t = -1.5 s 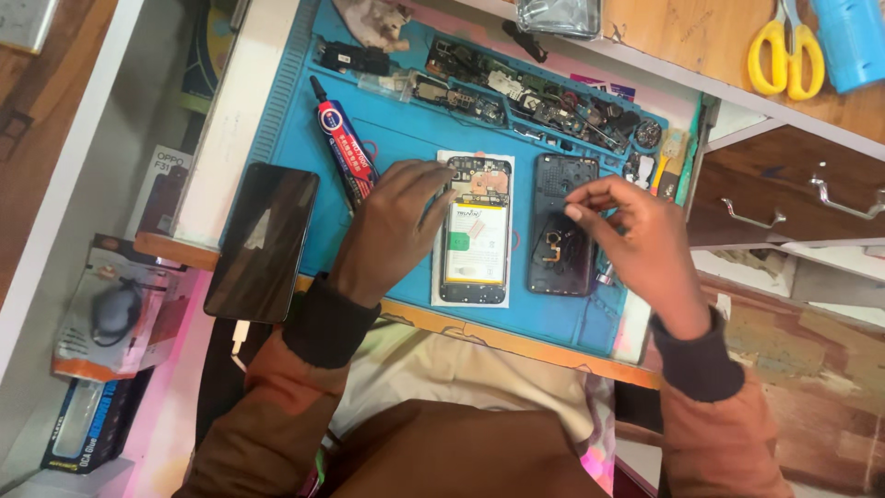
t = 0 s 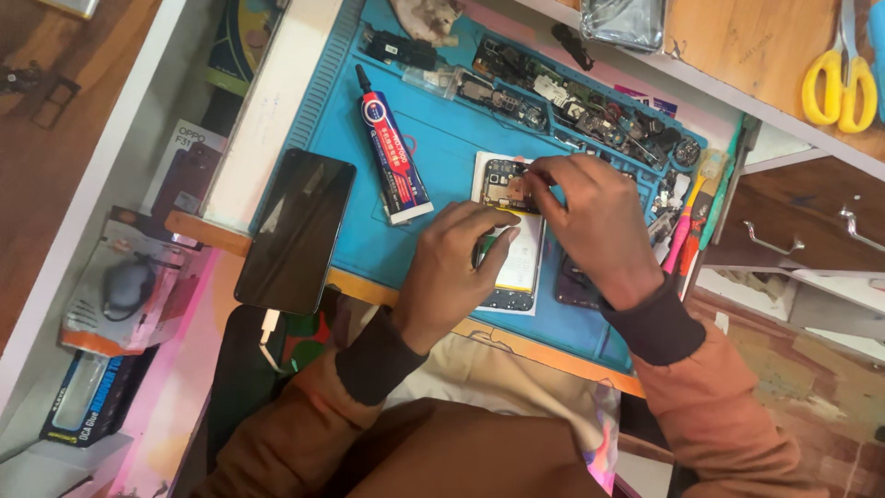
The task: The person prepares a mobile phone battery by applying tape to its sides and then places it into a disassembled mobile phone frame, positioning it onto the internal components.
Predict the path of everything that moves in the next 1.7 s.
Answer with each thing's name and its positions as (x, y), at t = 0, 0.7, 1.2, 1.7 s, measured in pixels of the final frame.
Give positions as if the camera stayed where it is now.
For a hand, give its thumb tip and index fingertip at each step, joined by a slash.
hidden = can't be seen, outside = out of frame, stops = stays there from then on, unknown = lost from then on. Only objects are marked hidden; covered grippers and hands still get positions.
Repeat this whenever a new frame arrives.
right hand: (533, 181)/(537, 171) (532, 189)/(524, 170) (533, 186)/(519, 166) (540, 187)/(532, 174)

